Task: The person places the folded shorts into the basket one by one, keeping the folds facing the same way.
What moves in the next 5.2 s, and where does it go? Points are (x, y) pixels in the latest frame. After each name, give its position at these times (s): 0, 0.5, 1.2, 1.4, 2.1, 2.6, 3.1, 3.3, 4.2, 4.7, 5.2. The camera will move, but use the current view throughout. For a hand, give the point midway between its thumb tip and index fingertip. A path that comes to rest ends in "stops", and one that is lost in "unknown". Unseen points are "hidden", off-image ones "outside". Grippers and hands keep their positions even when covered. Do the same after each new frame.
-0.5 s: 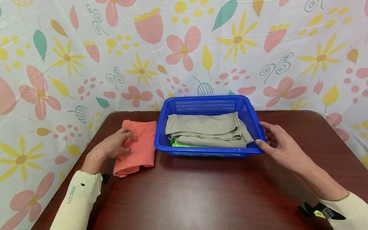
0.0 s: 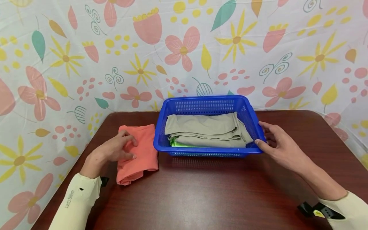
folded coral shorts: (138, 153) (139, 157) (140, 160) (141, 162) (143, 166) (146, 168) (150, 171) (151, 172) (158, 180) (161, 184) (166, 188)
left hand: (142, 152) (144, 156) (146, 159) (145, 159) (140, 166) (139, 170) (142, 173) (143, 174) (149, 181) (153, 184) (158, 191)

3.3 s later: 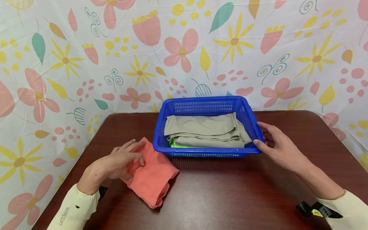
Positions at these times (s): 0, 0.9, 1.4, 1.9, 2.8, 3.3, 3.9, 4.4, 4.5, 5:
folded coral shorts: (151, 172) (157, 180) (161, 184) (165, 188) (176, 192) (184, 192) (192, 193) (198, 193) (199, 192) (203, 192)
left hand: (142, 175) (149, 181) (152, 185) (158, 191) (172, 197) (179, 199) (187, 199) (194, 200) (195, 199) (199, 199)

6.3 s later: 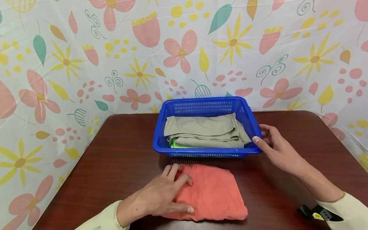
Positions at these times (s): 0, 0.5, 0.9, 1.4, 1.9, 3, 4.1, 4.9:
left hand: (198, 197) (194, 187) (191, 181) (188, 172) (184, 167) (181, 170) (184, 176) (186, 175)
right hand: (263, 132) (269, 134) (263, 145) (255, 155) (248, 166) (233, 174) (229, 183) (230, 184)

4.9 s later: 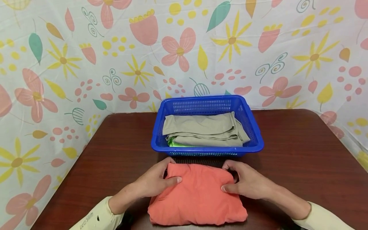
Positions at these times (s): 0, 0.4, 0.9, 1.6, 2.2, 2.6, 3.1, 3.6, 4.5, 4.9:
left hand: (185, 175) (185, 174) (183, 185) (188, 189) (192, 195) (192, 193) (190, 188) (189, 188) (189, 183) (189, 180)
right hand: (228, 183) (225, 179) (227, 183) (228, 185) (229, 191) (230, 192) (230, 190) (231, 191) (233, 185) (233, 182)

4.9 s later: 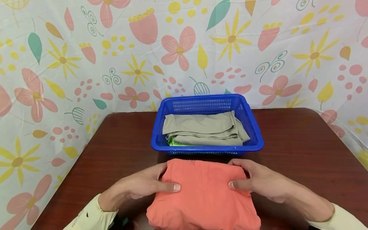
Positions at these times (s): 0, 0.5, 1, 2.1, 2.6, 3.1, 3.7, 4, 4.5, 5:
folded coral shorts: (204, 195) (205, 193) (205, 189) (203, 166) (203, 158) (202, 150) (204, 141) (205, 137) (204, 131) (203, 125)
left hand: (189, 179) (189, 175) (188, 168) (183, 147) (180, 138) (179, 131) (183, 123) (184, 120) (182, 116) (181, 112)
right hand: (233, 181) (233, 176) (232, 168) (231, 145) (232, 138) (230, 130) (232, 121) (232, 117) (232, 113) (233, 110)

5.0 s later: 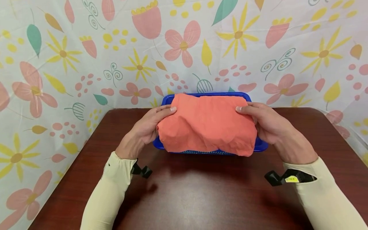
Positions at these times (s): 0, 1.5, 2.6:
folded coral shorts: (207, 124) (207, 111) hidden
left hand: (184, 110) (184, 98) unknown
right hand: (238, 109) (235, 96) unknown

